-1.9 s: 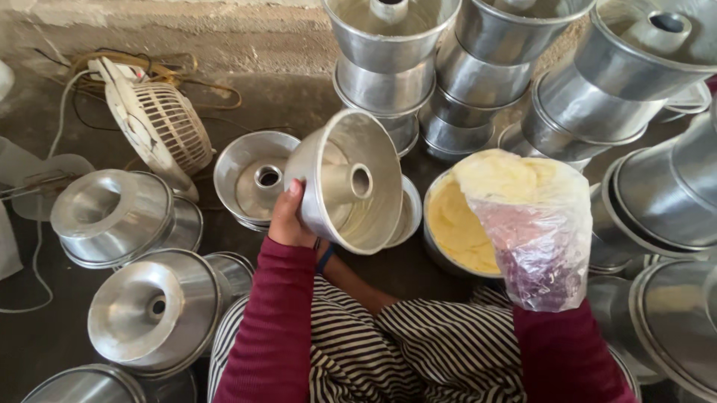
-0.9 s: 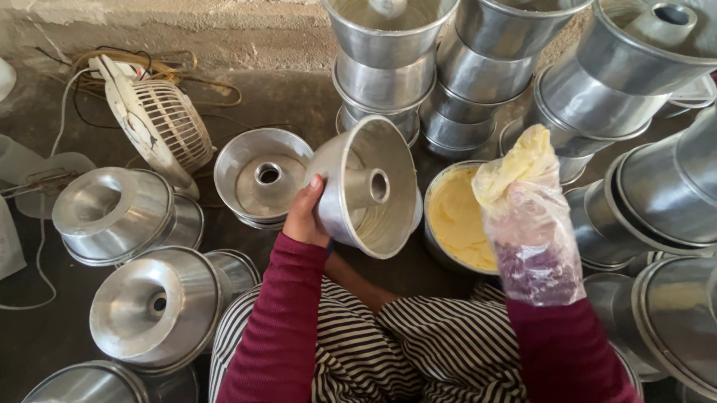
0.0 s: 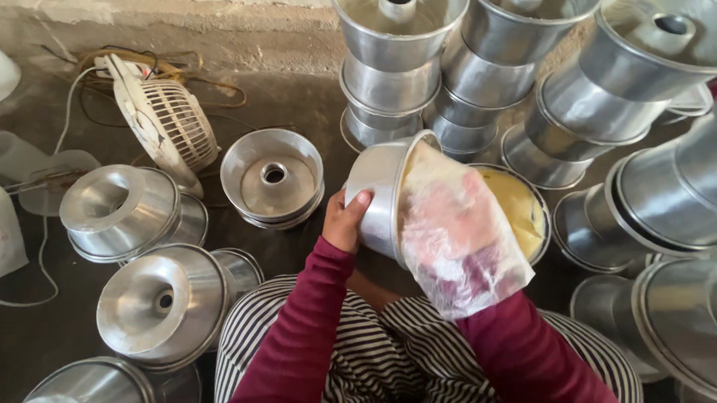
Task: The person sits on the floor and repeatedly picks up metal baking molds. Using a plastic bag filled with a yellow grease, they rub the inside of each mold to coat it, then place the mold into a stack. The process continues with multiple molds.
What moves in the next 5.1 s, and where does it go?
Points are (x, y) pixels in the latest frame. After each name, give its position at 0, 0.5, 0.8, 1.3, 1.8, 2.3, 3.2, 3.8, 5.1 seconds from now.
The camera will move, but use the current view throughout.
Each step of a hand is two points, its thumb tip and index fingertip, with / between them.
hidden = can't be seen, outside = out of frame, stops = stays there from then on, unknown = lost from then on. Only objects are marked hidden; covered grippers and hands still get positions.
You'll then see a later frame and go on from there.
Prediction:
aluminum tube cake mold: (389, 196) (431, 252) (388, 199) (407, 226) (443, 237) (439, 239) (417, 241) (378, 193) (365, 186)
greasy clear plastic bag: (459, 233) (451, 205) (426, 247) (453, 270) (474, 268) (497, 266) (467, 268) (451, 249) (565, 207)
left hand: (360, 193)/(372, 189) (382, 191)/(406, 190) (336, 178)/(359, 175) (395, 219)/(400, 214) (420, 259)/(419, 222) (420, 237)/(427, 229) (402, 232)/(406, 225) (341, 195)/(356, 186) (382, 225)/(358, 186)
right hand: (413, 238)/(411, 202) (418, 215)/(400, 196) (385, 240)/(369, 219) (410, 242)/(400, 203) (435, 215)/(411, 195) (429, 227)/(406, 206) (440, 210)/(415, 194) (429, 215)/(412, 206) (522, 183)/(529, 156)

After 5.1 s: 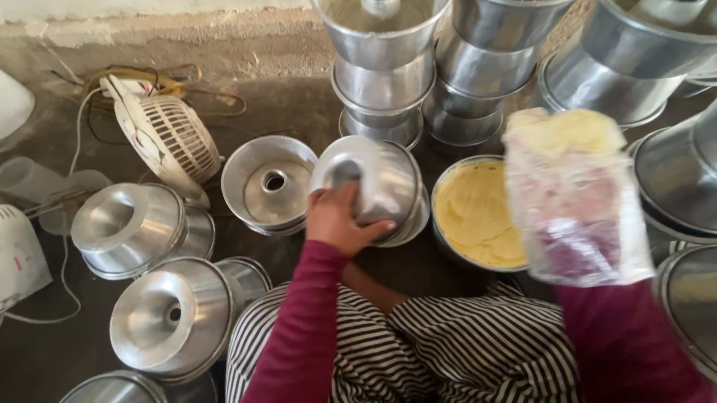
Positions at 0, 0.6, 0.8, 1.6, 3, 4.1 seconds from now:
aluminum tube cake mold: (365, 186) (382, 195) stops
greasy clear plastic bag: (574, 196) (610, 216) (605, 216) (602, 210) stops
left hand: (386, 224)/(359, 186) (399, 238)/(389, 205) (399, 238)/(391, 205) (236, 189)/(225, 183) (228, 166)/(220, 161) (292, 233)/(292, 174)
right hand: (526, 174)/(533, 145) (564, 175)/(568, 150) (560, 182)/(565, 154) (555, 184)/(567, 168) (533, 188)/(550, 159) (337, 178)/(285, 168)

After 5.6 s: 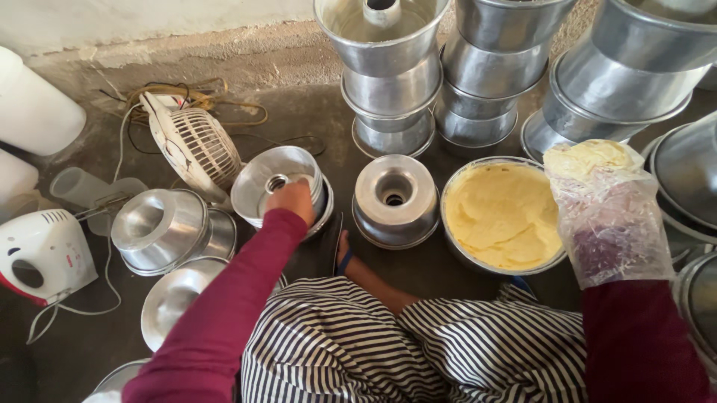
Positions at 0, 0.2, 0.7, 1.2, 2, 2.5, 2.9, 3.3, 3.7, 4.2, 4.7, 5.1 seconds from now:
greasy clear plastic bag: (607, 213) (607, 212) (605, 212) (533, 222) (549, 246) stops
aluminum tube cake mold: (277, 185) (276, 190) (273, 195) (267, 167) (396, 185) (421, 193) (320, 159) (183, 141) (219, 161) (273, 152) (273, 192) (177, 187)
aluminum tube cake mold: hidden hidden hidden (312, 184) (455, 199) (480, 207) (487, 180) (398, 194) (309, 210) (305, 222) stops
aluminum tube cake mold: hidden hidden hidden hidden hidden hidden (334, 158) (189, 134) (227, 154) (279, 151) (302, 177) (323, 157)
left hand: (308, 189)/(307, 186) (319, 187)/(312, 186) (324, 221)/(293, 178) (314, 181)/(268, 147) (432, 254)/(400, 184) (386, 211)/(393, 241) (239, 174)/(273, 164) (119, 214)/(135, 191) (164, 220)/(183, 204) (241, 191)/(264, 202) (240, 189)/(255, 182) (157, 242)/(163, 228)
right hand: (355, 183)/(284, 179) (354, 185)/(287, 181) (351, 179)/(288, 179) (370, 215)/(390, 205) (516, 193)/(469, 184) (501, 237)/(501, 202) (572, 214)/(533, 173) (465, 201)/(436, 185) (338, 181)/(316, 183) (334, 143)/(337, 129) (304, 216)/(331, 165) (365, 154)/(362, 150)

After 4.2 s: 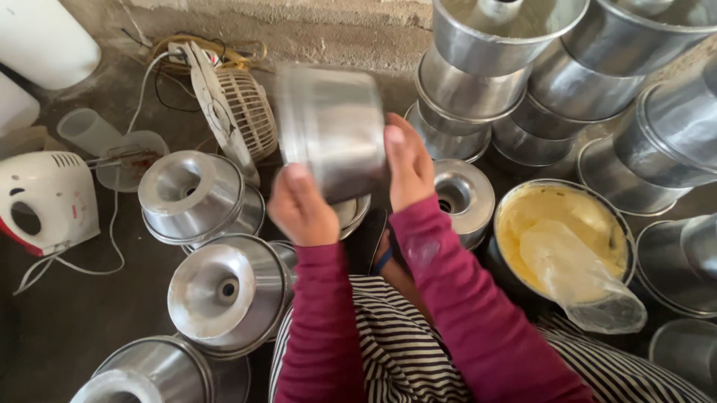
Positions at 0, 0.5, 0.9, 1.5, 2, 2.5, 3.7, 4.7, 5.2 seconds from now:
greasy clear plastic bag: (579, 276) (579, 276) (579, 276) (579, 276) (579, 276) (579, 276) (579, 276) (573, 270) (550, 254)
aluminum tube cake mold: (327, 132) (311, 174) (217, 151) (314, 136) (349, 131) (306, 148) (383, 125) (345, 159) (355, 163)
aluminum tube cake mold: (339, 132) (363, 166) (372, 147) (345, 205) (345, 205) (345, 205) hidden hidden hidden
aluminum tube cake mold: hidden hidden (224, 145) (317, 133) (354, 130) (383, 153) (317, 187) stops
left hand: (290, 168)/(307, 184) (277, 165)/(292, 160) (189, 208)/(193, 193) (288, 175)/(302, 186) (319, 176)/(340, 185) (263, 172)/(280, 167) (406, 207)/(382, 194) (283, 186)/(292, 151) (283, 189)/(303, 152)
right hand: (393, 135)/(393, 120) (351, 206)/(390, 157) (415, 152)/(407, 146) (374, 138)/(353, 128) (361, 140)/(388, 113) (384, 185)/(415, 137) (476, 138)/(441, 110) (581, 325)/(565, 297) (532, 254)/(529, 252)

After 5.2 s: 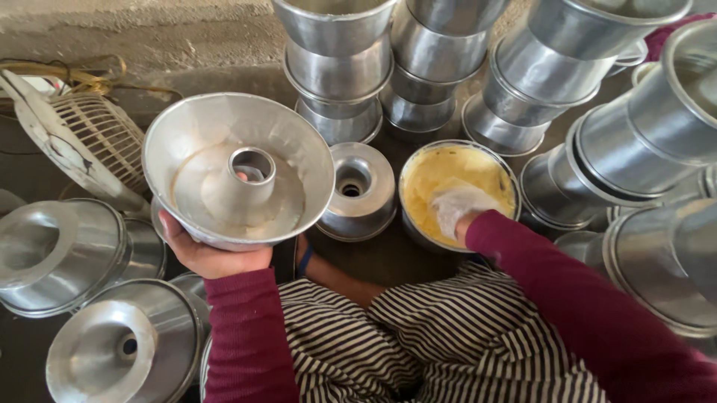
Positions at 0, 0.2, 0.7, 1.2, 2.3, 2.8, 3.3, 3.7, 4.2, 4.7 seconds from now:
greasy clear plastic bag: (459, 208) (477, 203) (479, 203) (478, 200) (482, 194) (506, 183) (463, 206) (446, 224) (485, 218) (452, 256)
aluminum tube cake mold: (240, 170) (245, 170) (246, 170) (245, 171) (254, 169) (320, 162) (318, 169) (358, 173) (429, 219) (388, 219)
left hand: (159, 218)/(175, 171) (163, 214)/(182, 169) (165, 213)/(189, 166) (166, 211)/(189, 165) (174, 207)/(198, 165) (250, 184)/(267, 157) (253, 191)/(270, 167) (332, 189)/(346, 181) (415, 248)/(411, 215) (338, 197)/(386, 202)
right hand: (443, 213)/(441, 212) (460, 201)/(457, 196) (439, 197)/(431, 189) (457, 194)/(448, 182) (467, 187)/(453, 171) (475, 163)/(465, 146) (431, 200)/(417, 185) (409, 223)/(391, 194) (401, 216)/(382, 189) (385, 248)/(362, 226)

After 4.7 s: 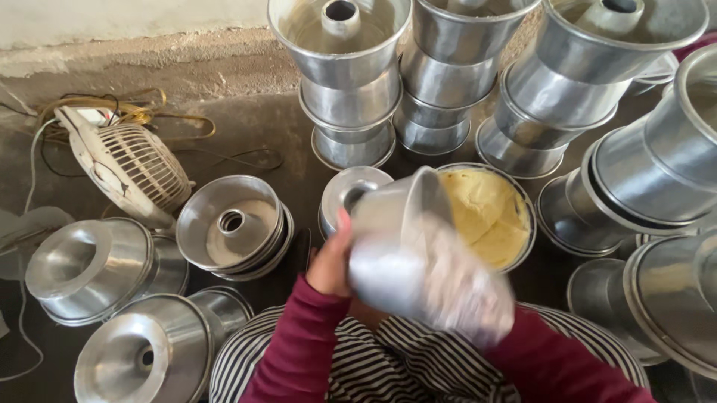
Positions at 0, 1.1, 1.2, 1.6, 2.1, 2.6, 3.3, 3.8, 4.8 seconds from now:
greasy clear plastic bag: (465, 282) (458, 287) (474, 251) (421, 292) (466, 267) (471, 254) (428, 301) (451, 283) (444, 305)
aluminum tube cake mold: (400, 243) (401, 242) (402, 238) (372, 213) (332, 197) (363, 214) (377, 203) (361, 193) (366, 205)
left hand: (350, 220)/(399, 225) (395, 243)/(385, 210) (392, 265)/(382, 225) (320, 239)/(332, 209) (286, 233)/(305, 208) (344, 235)/(341, 214) (341, 211)/(346, 198) (360, 215)/(353, 192) (338, 219)/(353, 206)
right hand: (396, 272)/(372, 249) (395, 281)/(377, 261) (426, 253)/(414, 232) (375, 292)/(353, 272) (440, 258)/(430, 236) (429, 241)/(421, 221) (383, 306)/(366, 287) (397, 287)/(384, 264) (388, 311)/(371, 288)

